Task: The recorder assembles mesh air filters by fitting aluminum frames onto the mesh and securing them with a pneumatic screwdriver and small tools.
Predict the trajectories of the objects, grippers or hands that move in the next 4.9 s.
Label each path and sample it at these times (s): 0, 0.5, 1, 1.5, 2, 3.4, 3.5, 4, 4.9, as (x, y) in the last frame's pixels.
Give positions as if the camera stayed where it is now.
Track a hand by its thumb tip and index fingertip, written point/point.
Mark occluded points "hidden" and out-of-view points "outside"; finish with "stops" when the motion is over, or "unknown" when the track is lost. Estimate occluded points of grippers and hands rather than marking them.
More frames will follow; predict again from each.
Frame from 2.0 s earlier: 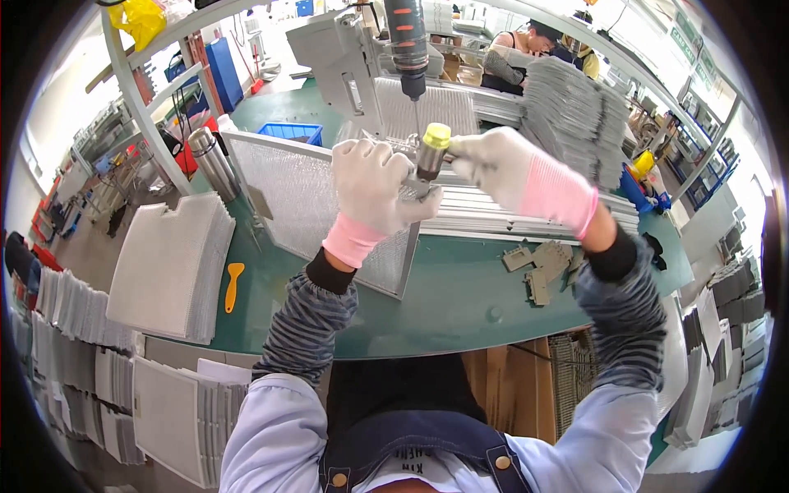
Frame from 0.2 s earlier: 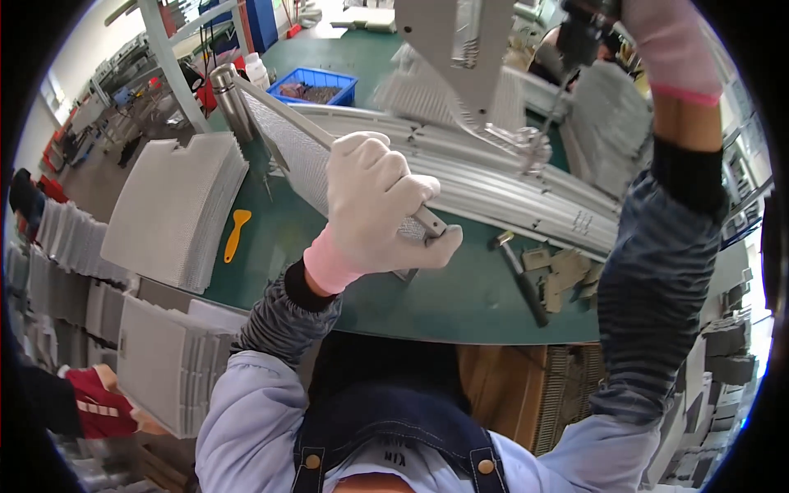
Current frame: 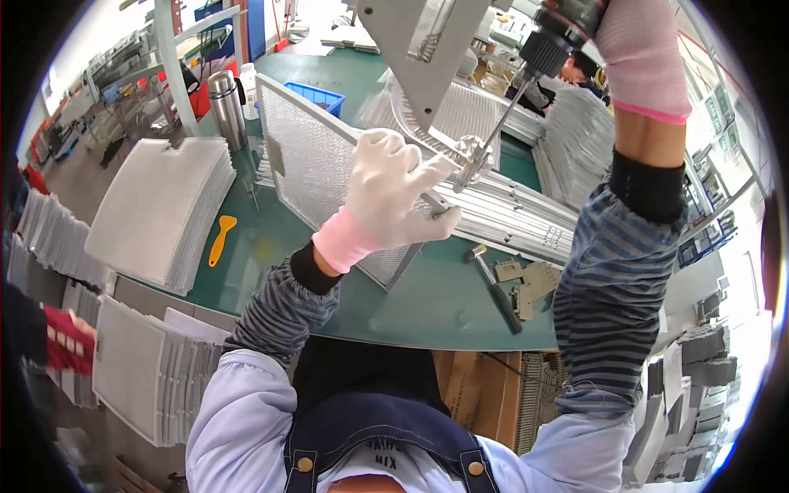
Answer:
aluminum-framed mesh filter: (330, 179) (338, 174) (308, 208) (346, 165) (345, 166) (336, 169) (344, 167) (339, 164) (353, 162)
orange power screwdriver with gray screw feeder: (512, 31) (501, 39) (542, 25) (493, 41) (544, 13) (475, 29) (470, 38) (589, 53) (565, 16)
left hand: (451, 206)/(447, 171) (464, 206)/(447, 190) (469, 211)/(455, 190) (471, 213)/(457, 191) (460, 207)/(446, 191) (461, 205)/(450, 190) (466, 206)/(463, 185) (462, 205)/(441, 194) (470, 204)/(475, 177)

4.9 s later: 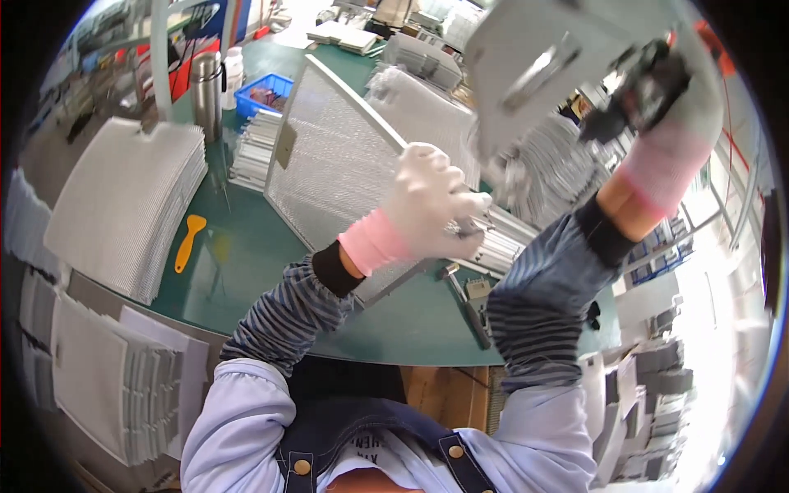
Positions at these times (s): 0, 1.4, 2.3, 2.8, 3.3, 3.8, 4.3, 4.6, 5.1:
aluminum-framed mesh filter: (345, 173) (364, 332) (356, 337) stops
orange power screwdriver with gray screw feeder: (598, 74) (494, 147) (441, 182) (429, 169) (422, 164) (441, 173) (454, 153) (470, 180) (445, 200)
left hand: (469, 231)/(480, 206) (286, 375)/(309, 344) (397, 179)/(417, 171) (391, 166)/(338, 100) (399, 118)/(383, 72) (413, 96)/(385, 51) (421, 102)/(395, 40) (435, 190)/(467, 164) (429, 167)/(404, 182)
right hand: (673, 31)/(646, 29) (515, 117)/(497, 87) (442, 167)/(435, 134) (439, 143)/(448, 130) (470, 97)/(469, 99) (497, 84)/(492, 94) (496, 83)/(490, 96) (478, 145)/(465, 114) (441, 175)/(437, 140)

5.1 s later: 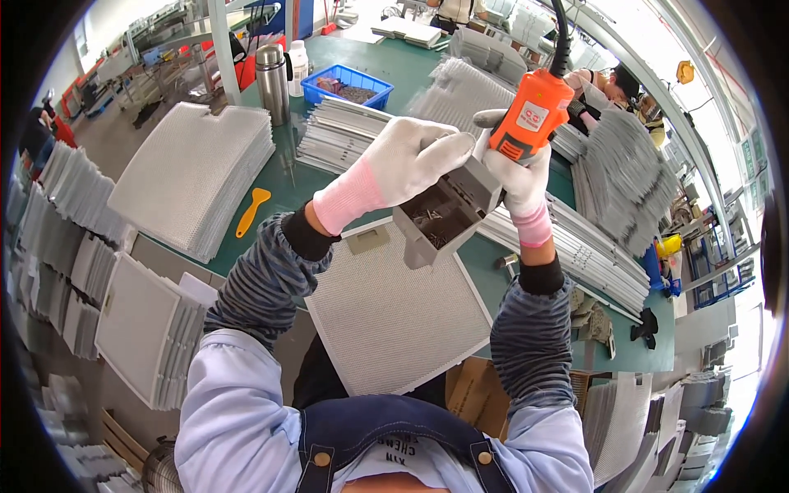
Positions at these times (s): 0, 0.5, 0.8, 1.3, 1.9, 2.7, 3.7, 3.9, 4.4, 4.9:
aluminum-framed mesh filter: (394, 314) (394, 314) (394, 314) (394, 314) (394, 314) (394, 314) (391, 308) (391, 308) (390, 312) (401, 295)
orange power screwdriver with gray screw feeder: (487, 179) (479, 184) (475, 186) (472, 190) (480, 181) (506, 206) hidden hidden hidden (525, 70)
left hand: (465, 143)/(445, 160) (438, 149)/(438, 140) (405, 234)/(398, 205) (382, 212)/(388, 203) (404, 238)/(425, 193) (415, 300)/(453, 240) (357, 241)/(360, 226) (350, 241)/(352, 227) (300, 235)/(301, 225) (366, 225)/(348, 220)
right hand: (484, 154)/(480, 119) (460, 204)/(526, 121) (443, 207)/(517, 119) (454, 212)/(499, 132) (467, 203)/(502, 125) (489, 246)/(542, 139) unknown

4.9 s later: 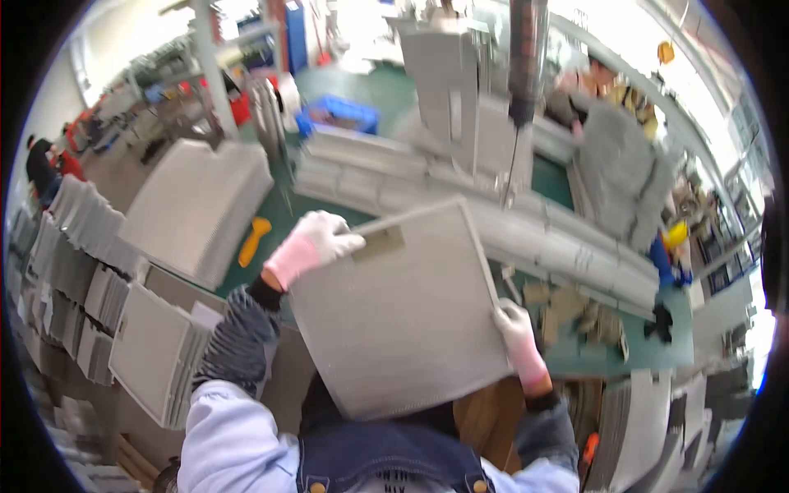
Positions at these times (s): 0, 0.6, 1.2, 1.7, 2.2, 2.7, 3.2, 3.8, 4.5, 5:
aluminum-framed mesh filter: (401, 308) (423, 363) (423, 354) (413, 346) (409, 348) (409, 349) (405, 346) (397, 361) (386, 354) (255, 169)
orange power screwdriver with gray screw feeder: (487, 74) (487, 74) (453, 57) (450, 199) (457, 205) (477, 195) (468, 195) (479, 223) (542, 162) (581, 123)
left hand: (360, 241)/(344, 238) (394, 348)/(385, 332) (397, 340)/(390, 322) (403, 331)/(409, 317) (408, 333)/(411, 314) (422, 329)/(411, 304) (422, 334)/(419, 309) (411, 330)/(410, 316) (344, 332)/(344, 321) (109, 246)/(125, 222)
right hand: (494, 308)/(489, 311) (508, 378)/(501, 361) outside (445, 134)/(441, 108) (456, 166)/(459, 131) (465, 194)/(461, 171) (460, 191)/(460, 169) (445, 204)/(430, 188) unknown

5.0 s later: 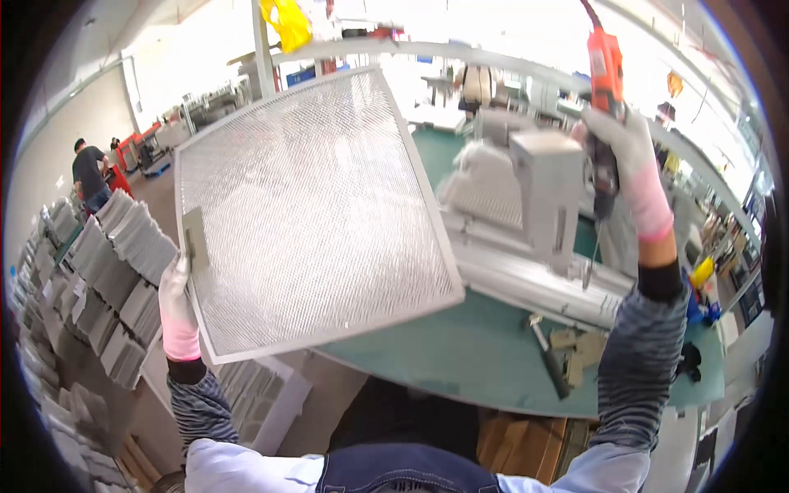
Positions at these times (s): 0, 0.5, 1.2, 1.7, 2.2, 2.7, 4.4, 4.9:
aluminum-framed mesh filter: (314, 216) (398, 15) (403, 18) (427, 9) (481, 30) hidden hidden hidden
orange power screwdriver with gray screw feeder: (582, 173) (585, 166) (559, 156) (556, 153) (586, 160) (528, 128) (545, 115) (545, 115)
notched silver mesh sheet: (254, 250) (254, 250) (254, 250) (254, 250) (254, 250) (254, 250) (236, 228) (113, 216)
notched silver mesh sheet: hidden hidden hidden hidden hidden hidden (587, 158) (701, 258)
left hand: (181, 254)/(196, 239) (310, 25)/(309, 18) (396, 7)/(391, 5) (411, 10)/(408, 7) (500, 18)/(493, 25) (304, 168)/(295, 158) (317, 226)/(297, 204) (167, 253)/(171, 251)
right hand: (585, 112)/(582, 118) (595, 104)/(593, 109) (582, 108)/(581, 108) (572, 106)/(573, 102) (597, 110)/(594, 101) (518, 83)/(526, 85) (578, 169)/(566, 151) (706, 279)/(708, 258)

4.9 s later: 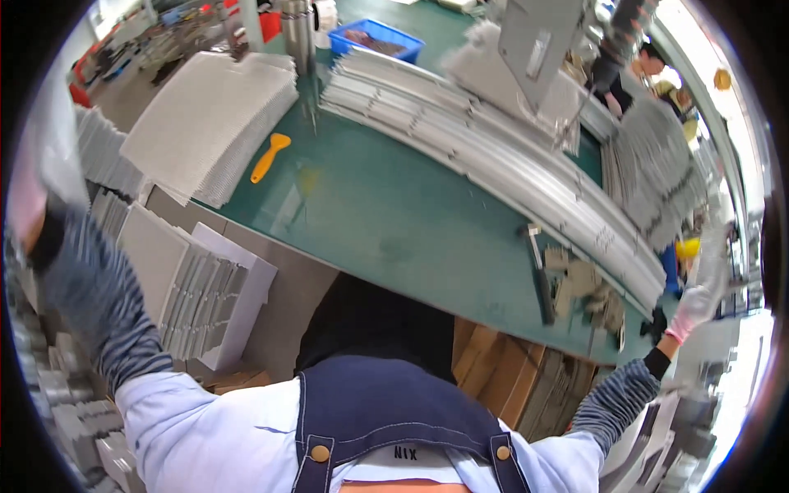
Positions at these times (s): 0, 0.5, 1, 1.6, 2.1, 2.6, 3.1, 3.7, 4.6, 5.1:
notched silver mesh sheet: (59, 136) (409, 300) (414, 241) (416, 249) (420, 241) (484, 253) (489, 269) (486, 268) (412, 256) (414, 251)
notched silver mesh sheet: (713, 259) (678, 345) (423, 250) (421, 251) (419, 252) (409, 239) (403, 236) (404, 239) (414, 263) (414, 250)
notched silver mesh sheet: hidden (627, 424) (627, 424) (627, 424) (627, 424) (627, 424) (627, 424) (621, 428) (419, 269) (412, 250)
left hand: (122, 153)/(127, 148) (337, 142)/(347, 135) (366, 147)/(374, 140) (380, 150)/(394, 144) (369, 144)/(383, 140) (361, 138)/(370, 133) (362, 137)/(374, 133) (364, 138)/(372, 134) (358, 141)/(376, 148) (379, 145)/(394, 143)

